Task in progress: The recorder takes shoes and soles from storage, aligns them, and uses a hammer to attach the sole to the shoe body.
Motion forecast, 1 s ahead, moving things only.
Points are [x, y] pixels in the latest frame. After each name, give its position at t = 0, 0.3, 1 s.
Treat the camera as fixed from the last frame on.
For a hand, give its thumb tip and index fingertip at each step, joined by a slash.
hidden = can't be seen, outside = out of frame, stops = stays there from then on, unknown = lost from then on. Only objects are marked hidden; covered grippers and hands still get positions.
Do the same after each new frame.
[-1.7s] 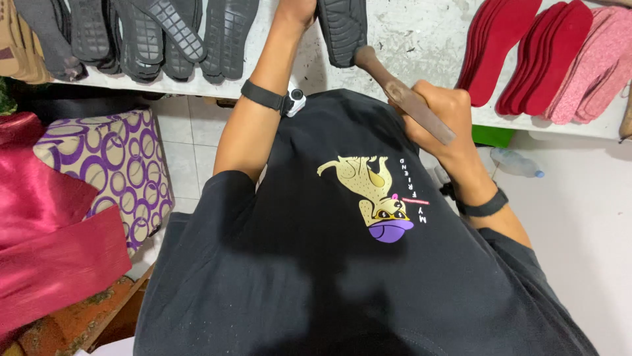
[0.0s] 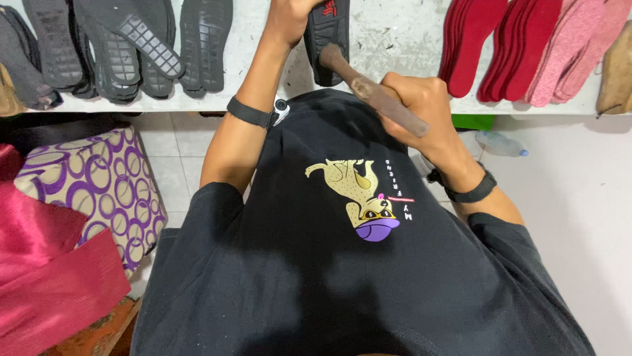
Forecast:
rusty cobbler's hammer: [372, 92] [363, 92] [402, 95]
right hand: [375, 93]/[388, 98] [379, 100]/[386, 98] [406, 94]/[424, 94]

